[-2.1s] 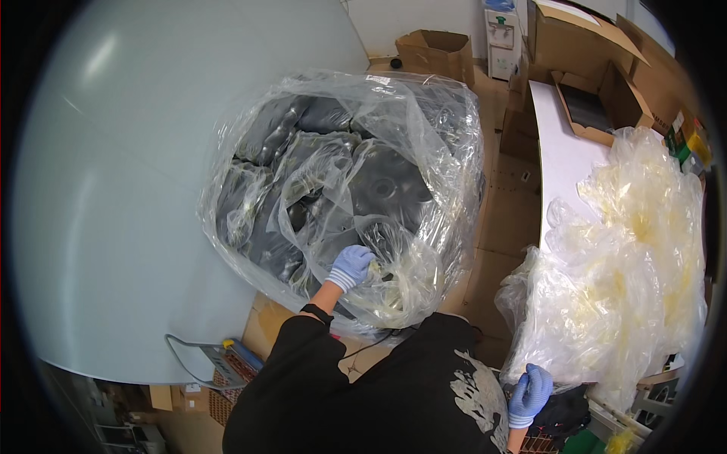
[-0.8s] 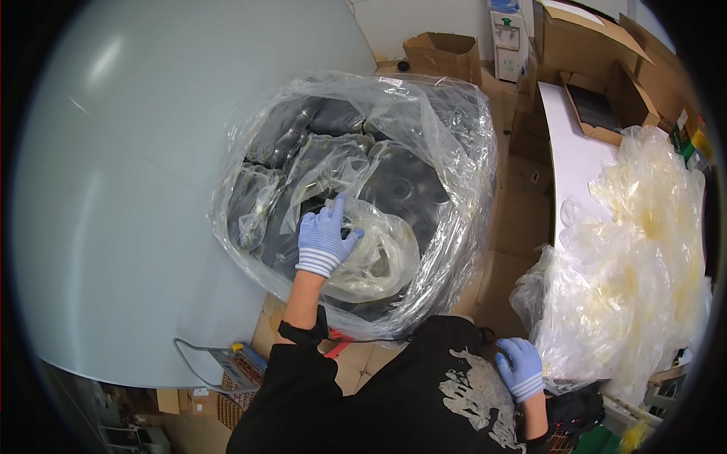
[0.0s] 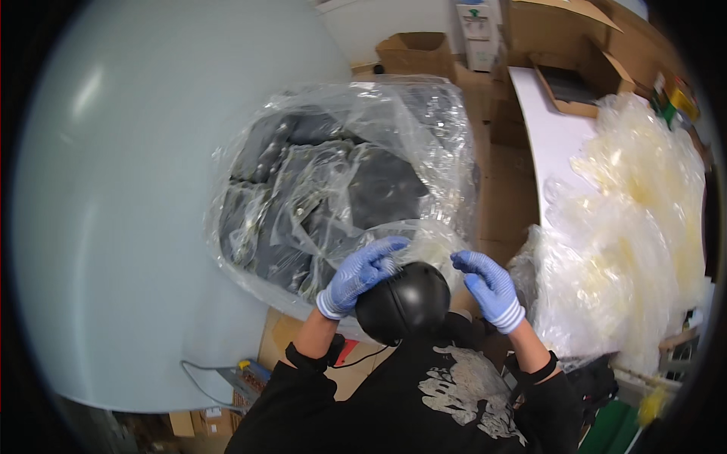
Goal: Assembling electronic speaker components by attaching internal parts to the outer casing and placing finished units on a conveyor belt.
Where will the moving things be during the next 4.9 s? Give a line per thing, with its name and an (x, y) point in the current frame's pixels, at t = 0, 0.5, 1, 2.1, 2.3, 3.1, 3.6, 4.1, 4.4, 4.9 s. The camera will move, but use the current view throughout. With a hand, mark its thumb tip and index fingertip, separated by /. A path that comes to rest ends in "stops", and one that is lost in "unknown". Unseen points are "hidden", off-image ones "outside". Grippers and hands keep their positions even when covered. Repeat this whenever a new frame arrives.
black casing half with speaker grille: (382, 310) (549, 345) (595, 358) (595, 371) (614, 371) (590, 388) (601, 379) (601, 394) (590, 400) (595, 411)
plain black casing half: (423, 299) (537, 373) (594, 386) (589, 399) (609, 394) (586, 416) (593, 412) (591, 430) (577, 437) (581, 451)
strip of clear tape: hidden hidden (591, 382) (588, 392) hidden hidden hidden (596, 408) (587, 411) (587, 432)
left hand: (383, 271)/(400, 241) (559, 325)/(566, 320) (585, 366)/(602, 340) (627, 369)/(622, 365) (618, 372)/(622, 358) (610, 381)/(606, 383) (622, 371)/(609, 378) (634, 391)/(611, 405) (611, 408)/(599, 403) (610, 422)/(600, 408)
right hand: (461, 290)/(459, 256) (535, 401)/(604, 328) (577, 394)/(613, 386) (594, 410)/(591, 383) (603, 400)/(614, 401) (605, 413)/(609, 385) (603, 414)/(608, 386) (606, 437)/(599, 410) (597, 419)/(601, 409) (590, 439)/(586, 431)

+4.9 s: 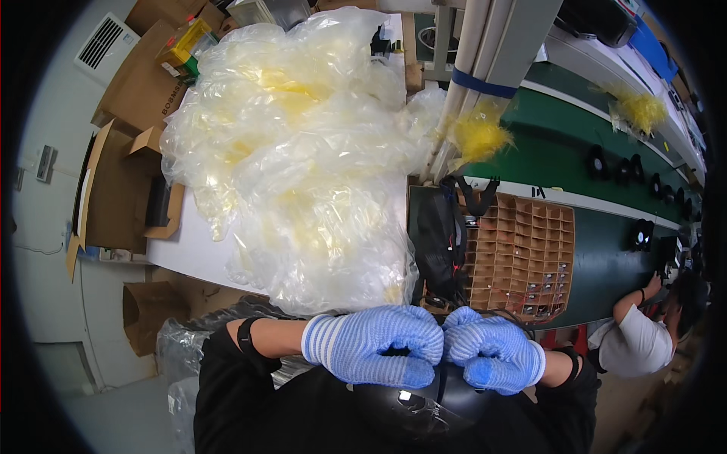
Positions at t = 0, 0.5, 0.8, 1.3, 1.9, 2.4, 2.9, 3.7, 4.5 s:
black casing half with speaker grille: (400, 405) (400, 386) (401, 359) (401, 335) (399, 343) (396, 348) (398, 353) stops
plain black casing half: (463, 405) (464, 384) (454, 352) (442, 316) (439, 320) (435, 319) (435, 315) (435, 315) (441, 313)
strip of clear tape: (429, 411) (428, 395) (432, 355) (424, 339) (427, 345) (425, 352) stops
left hand: (427, 385)/(414, 367) (429, 368)/(408, 350) (431, 331)/(409, 329) (416, 308)/(396, 318) (417, 328)/(396, 323) (419, 334)/(391, 329) (424, 330)/(400, 328) (424, 329)/(400, 327) (431, 328)/(404, 327)
right hand: (459, 379)/(453, 363) (472, 371)/(458, 346) (456, 366)/(455, 335) (440, 350)/(446, 334) (444, 347)/(441, 334) (437, 364)/(437, 347) (425, 365)/(435, 349) (432, 354)/(434, 343) (441, 354)/(439, 340)

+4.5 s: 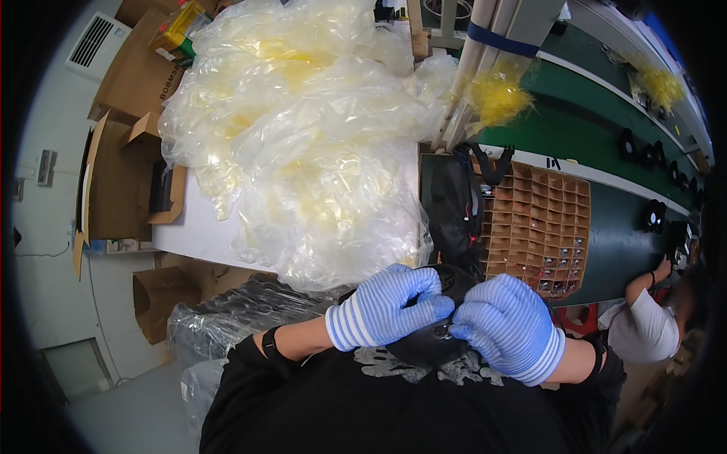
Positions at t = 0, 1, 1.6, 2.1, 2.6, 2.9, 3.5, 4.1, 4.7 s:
black casing half with speaker grille: (418, 338) (419, 335) (419, 343) (422, 341) (417, 326) (414, 329) (399, 304) (395, 308) (377, 301)
plain black casing half: (460, 289) (464, 292) (462, 292) (463, 315) (468, 297) (465, 306) (475, 295) (461, 317) (429, 269)
strip of clear tape: (444, 333) (447, 326) hidden hidden (449, 335) (443, 351) (548, 160) (509, 115) hidden
left hand: (450, 307)/(421, 305) (448, 296)/(427, 301) (451, 314)/(427, 310) (457, 308)/(431, 306) (447, 293)/(423, 297) (447, 309)/(412, 299) (409, 266)/(408, 269) (404, 279)/(413, 281) (357, 260)/(375, 264)
right hand: (461, 336)/(459, 320) (467, 337)/(458, 320) (462, 350)/(455, 336) (469, 365)/(467, 340) (461, 335)/(468, 325) (455, 356)/(461, 350) (554, 168)/(545, 159) (503, 120)/(510, 132) (433, 312)/(422, 286)

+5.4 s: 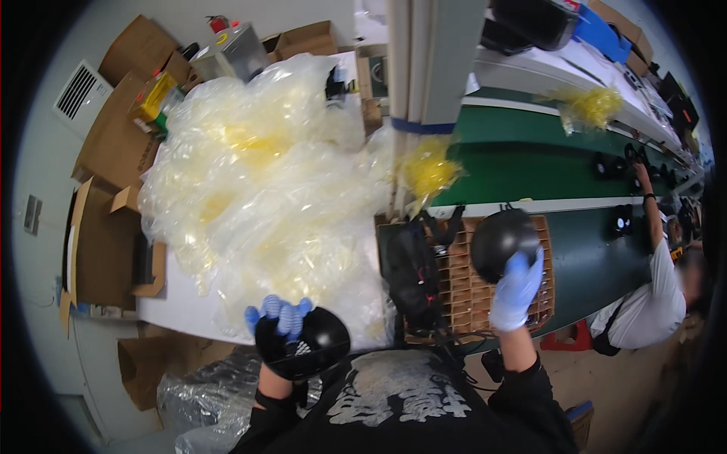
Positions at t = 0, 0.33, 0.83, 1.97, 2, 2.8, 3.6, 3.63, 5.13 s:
black casing half with speaker grille: (302, 343) (316, 331) (327, 319) (332, 301) (334, 301) (323, 262) (384, 323) (378, 329) (366, 332)
plain black casing half: (504, 245) (518, 222) (543, 160) stops
strip of clear tape: hidden hidden hidden (393, 283) (379, 285) (462, 185) hidden hidden hidden
left hand: (251, 303)/(272, 323) (269, 291)/(287, 311) (291, 271)/(303, 297) (298, 267)/(313, 272) (298, 266)/(315, 273) (274, 250)/(286, 244) (356, 294)/(372, 285) (355, 289)/(380, 294) (343, 304)/(387, 312)
right hand: (503, 259)/(504, 242) (537, 211)/(525, 205) (516, 199)/(511, 199) (371, 297)/(372, 229) (375, 297)/(375, 247) (452, 190)/(458, 193) (405, 325)/(404, 283) (398, 330)/(393, 293) (536, 311)/(534, 313)

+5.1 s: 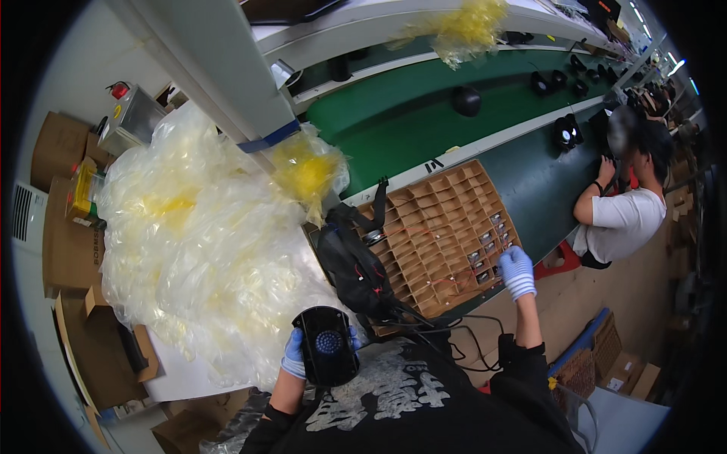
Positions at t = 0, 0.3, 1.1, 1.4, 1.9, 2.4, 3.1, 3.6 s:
black casing half with speaker grille: (327, 345) (328, 347) (324, 357) (318, 341) (327, 339) (348, 342) (349, 343) hidden
small speaker driver with wires: (501, 270) (509, 252) (416, 259) (433, 259) (394, 411) (343, 352) (344, 346) (343, 345)
left hand: (293, 328)/(341, 318) (295, 330)/(341, 318) (289, 339)/(342, 323) (285, 334)/(334, 314) (294, 330)/(344, 310) (305, 331)/(353, 306) (302, 331)/(354, 306) unknown
right hand: (500, 255)/(499, 258) (509, 237)/(507, 244) (416, 262)/(426, 253) (433, 258)/(434, 242) (421, 400)/(397, 404) (360, 361)/(352, 355) (360, 356)/(349, 351) (356, 353)/(346, 349)

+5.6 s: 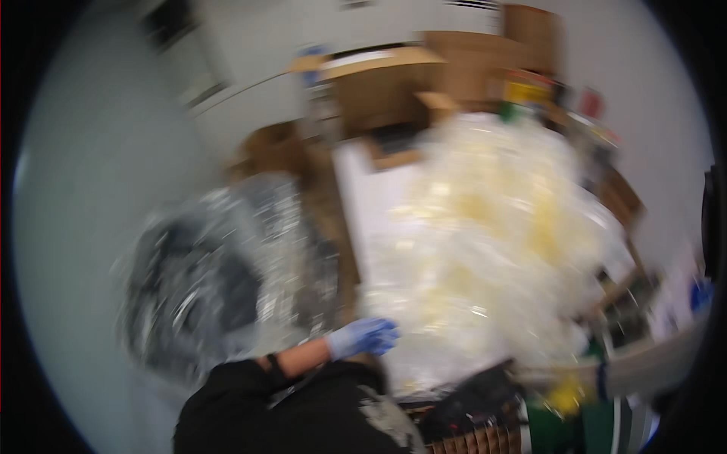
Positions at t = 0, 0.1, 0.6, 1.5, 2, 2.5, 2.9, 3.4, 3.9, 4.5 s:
round black two-part casing: hidden hidden hidden (184, 326) (214, 323) (293, 348) (377, 368) (414, 422) (427, 444) outside
left hand: (385, 322)/(397, 325) (362, 312)/(371, 314) (221, 326)/(227, 329) (189, 329)/(176, 327) (199, 317)/(199, 310) (269, 340)/(287, 321) (361, 365)/(376, 334) (442, 397)/(446, 405) (449, 437)/(472, 431) outside
right hand: (422, 424)/(416, 417) (388, 406)/(383, 397) (357, 392)/(355, 386) (349, 409)/(347, 405) (342, 406)/(343, 401) (293, 394)/(329, 342) (348, 402)/(414, 362) (456, 437)/(441, 398) (445, 450)/(450, 432) outside

